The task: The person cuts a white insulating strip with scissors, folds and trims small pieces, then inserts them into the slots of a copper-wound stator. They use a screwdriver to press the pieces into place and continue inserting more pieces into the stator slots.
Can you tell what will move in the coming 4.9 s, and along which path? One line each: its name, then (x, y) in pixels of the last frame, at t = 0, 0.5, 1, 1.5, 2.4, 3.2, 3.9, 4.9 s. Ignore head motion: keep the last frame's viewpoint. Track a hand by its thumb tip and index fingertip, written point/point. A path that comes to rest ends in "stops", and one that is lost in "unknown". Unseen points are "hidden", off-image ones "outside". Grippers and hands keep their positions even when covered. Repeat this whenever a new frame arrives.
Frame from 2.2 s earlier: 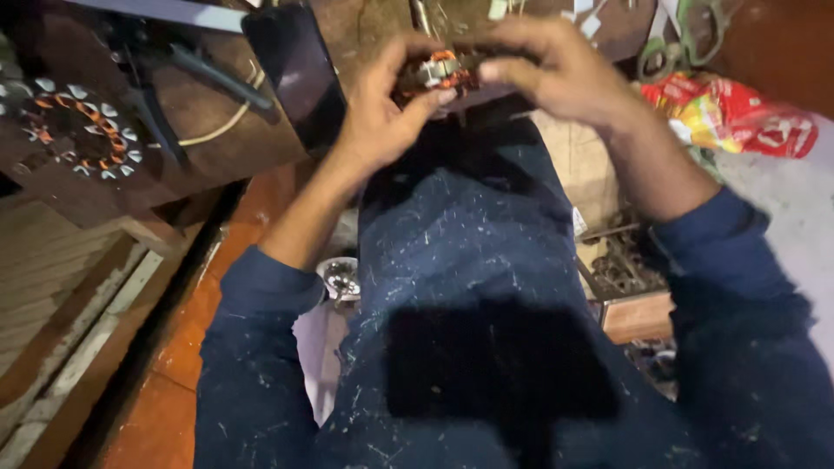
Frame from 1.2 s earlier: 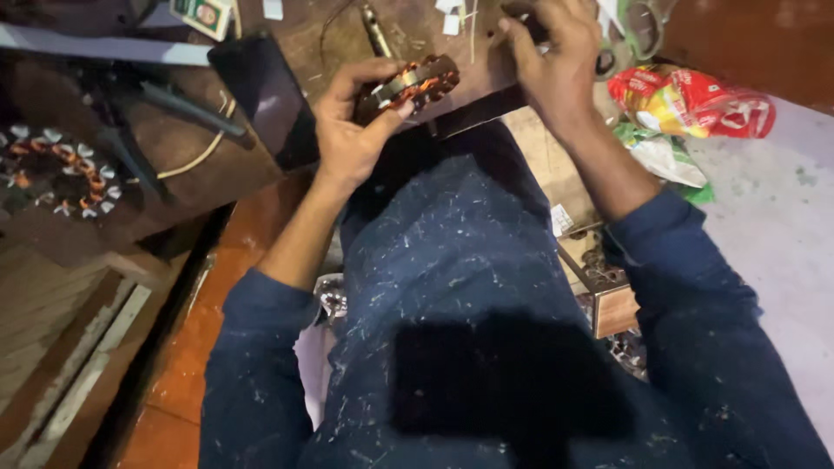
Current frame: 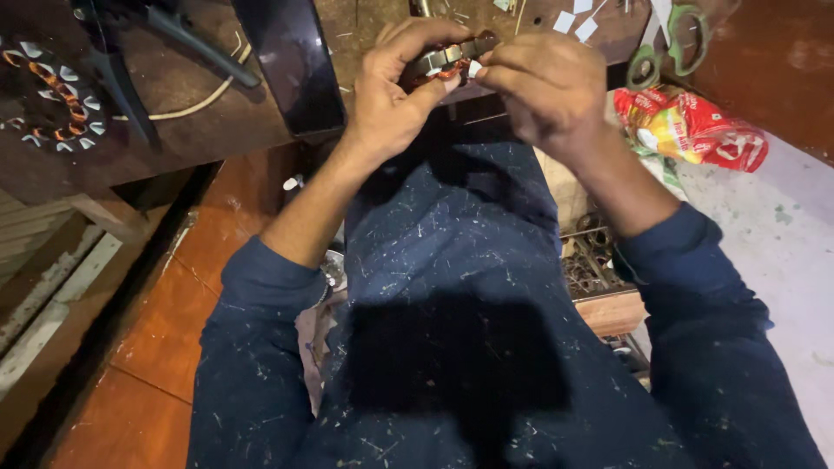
small white insulating piece: (474, 69) (473, 61) (469, 57) (468, 100) (490, 85) (477, 73) (470, 68) (469, 69)
right hand: (493, 75)/(486, 68) (494, 77)/(484, 64) (494, 74)/(478, 64) (480, 97)/(474, 85) (496, 84)/(499, 78) (500, 82)/(489, 74) (488, 83)/(476, 73) (496, 79)/(480, 73)

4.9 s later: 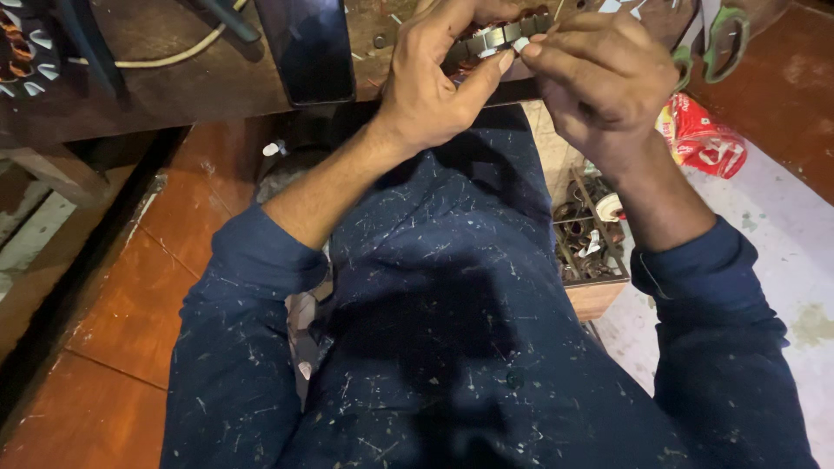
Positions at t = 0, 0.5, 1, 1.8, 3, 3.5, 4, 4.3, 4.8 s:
copper-wound stator with shaft: (503, 34) (505, 42) (507, 38) (514, 35) (523, 46) (530, 50) (515, 44) (502, 52) (501, 40)
left hand: (502, 57)/(507, 14) (500, 62)/(511, 15) (501, 65)/(515, 6) (520, 81)/(537, 19) (512, 71)/(523, 15) (527, 67)/(547, 31) (512, 50)/(535, 13) (506, 58)/(505, 14) (505, 56)/(504, 11)
right hand: (547, 61)/(533, 51) (541, 64)/(522, 56) (550, 75)/(525, 53) (546, 83)/(541, 53) (562, 61)/(555, 4) (561, 65)/(571, 22) (533, 77)/(543, 42) (612, 10)/outside unknown

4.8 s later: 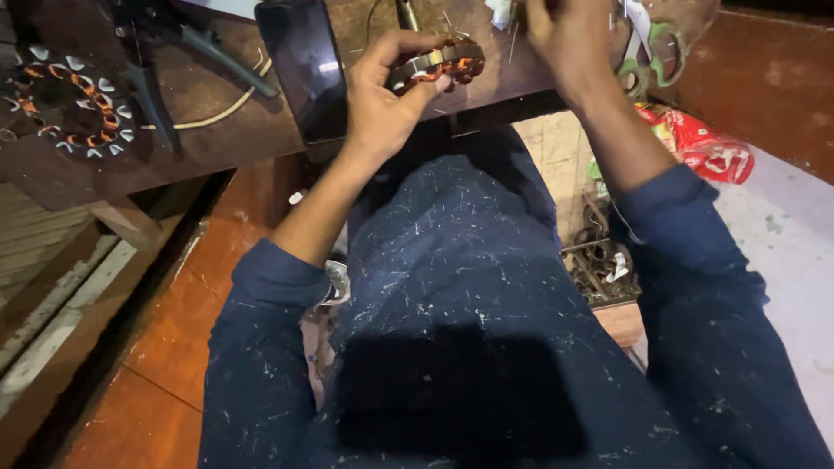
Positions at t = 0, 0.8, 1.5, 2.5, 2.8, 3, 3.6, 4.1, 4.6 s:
copper-wound stator with shaft: (438, 65) (447, 52) (442, 52) (451, 75) (455, 83) (456, 86) (455, 42) (470, 19) (493, 90)
small white insulating piece: hidden (462, 57) (457, 55) (463, 82) (466, 92) (466, 96) hidden hidden hidden
left hand: (445, 78)/(435, 42) (450, 68)/(444, 37) (448, 65)/(440, 36) (456, 92)/(447, 50) (463, 100)/(442, 64) (462, 104)/(442, 73) (463, 67)/(452, 19) (468, 34)/outside (489, 107)/(494, 44)

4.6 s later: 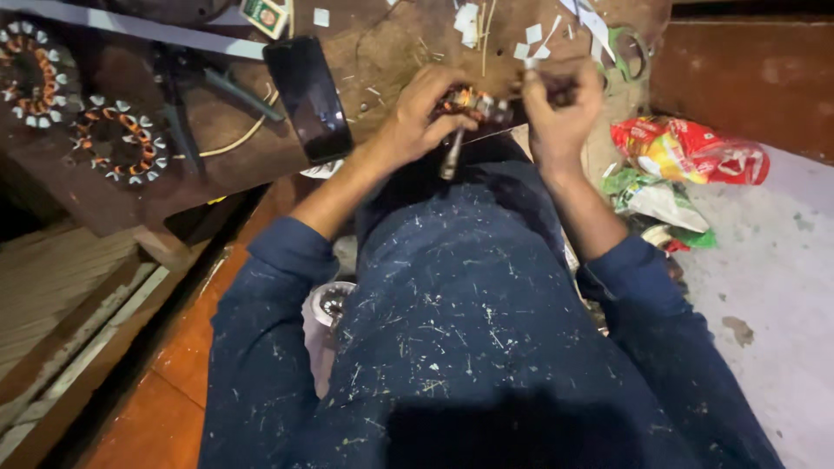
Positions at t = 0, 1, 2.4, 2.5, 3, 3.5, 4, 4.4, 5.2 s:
copper-wound stator with shaft: (472, 106) (449, 81) (443, 87) (444, 86) (454, 90) (459, 111) (465, 111) (467, 115) (460, 110)
small white insulating piece: (530, 64) hidden (465, 82) (466, 82) (464, 87) (469, 120) (473, 121) hidden hidden
left hand: (470, 121)/(468, 67) (455, 91)/(459, 72) (457, 90)/(451, 82) (459, 91)/(450, 81) (458, 107)/(457, 79) (467, 132)/(456, 98) (470, 133)/(461, 98) (473, 132)/(464, 99) (467, 130)/(459, 88)
right hand: (530, 79)/(542, 81) (496, 98)/(490, 92) (487, 91)/(470, 84) (487, 97)/(470, 87) (480, 102)/(472, 89) (476, 125)/(483, 94) (481, 123)/(487, 93) (482, 122)/(482, 90) (474, 118)/(477, 75)

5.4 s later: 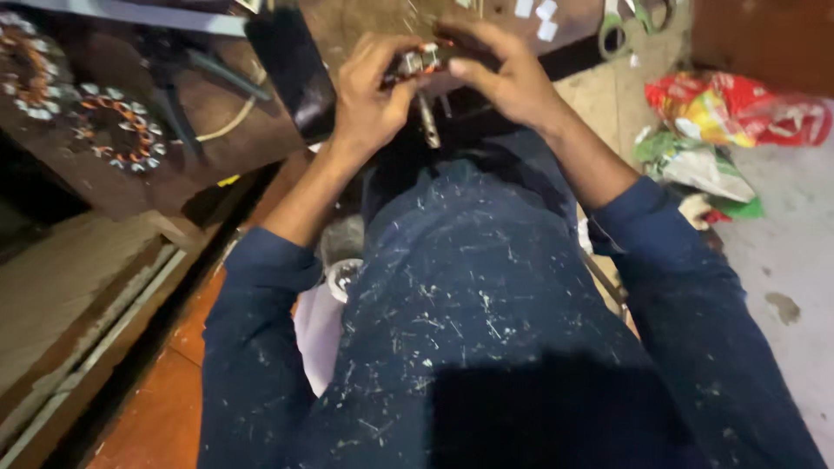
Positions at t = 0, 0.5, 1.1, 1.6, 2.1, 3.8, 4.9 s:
copper-wound stator with shaft: (420, 63) (404, 48) (411, 41) (401, 66) (397, 53) (396, 43) (397, 36)
left hand: (414, 81)/(408, 46) (411, 54)/(395, 30) (420, 54)/(404, 25) (408, 75)/(397, 40) (389, 66)/(389, 37) (397, 56)/(389, 16) (406, 48)/(391, 25)
right hand: (442, 68)/(433, 19) (435, 61)/(429, 14) (440, 49)/(432, 6) (416, 67)/(414, 25) (424, 61)/(408, 19) (468, 13)/(469, 4) (425, 56)/(407, 45)

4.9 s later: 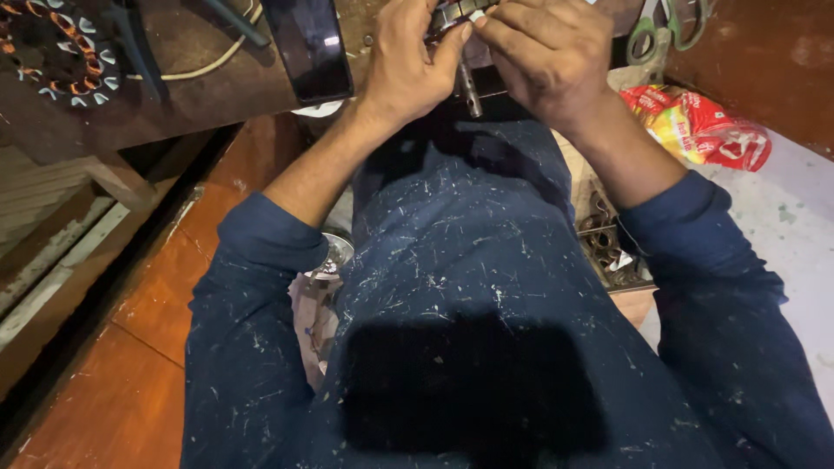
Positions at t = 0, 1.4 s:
copper-wound stator with shaft: (459, 12) (470, 32)
small white insulating piece: (476, 16) (477, 42)
left hand: (465, 27)/outside (471, 55)/(460, 12)

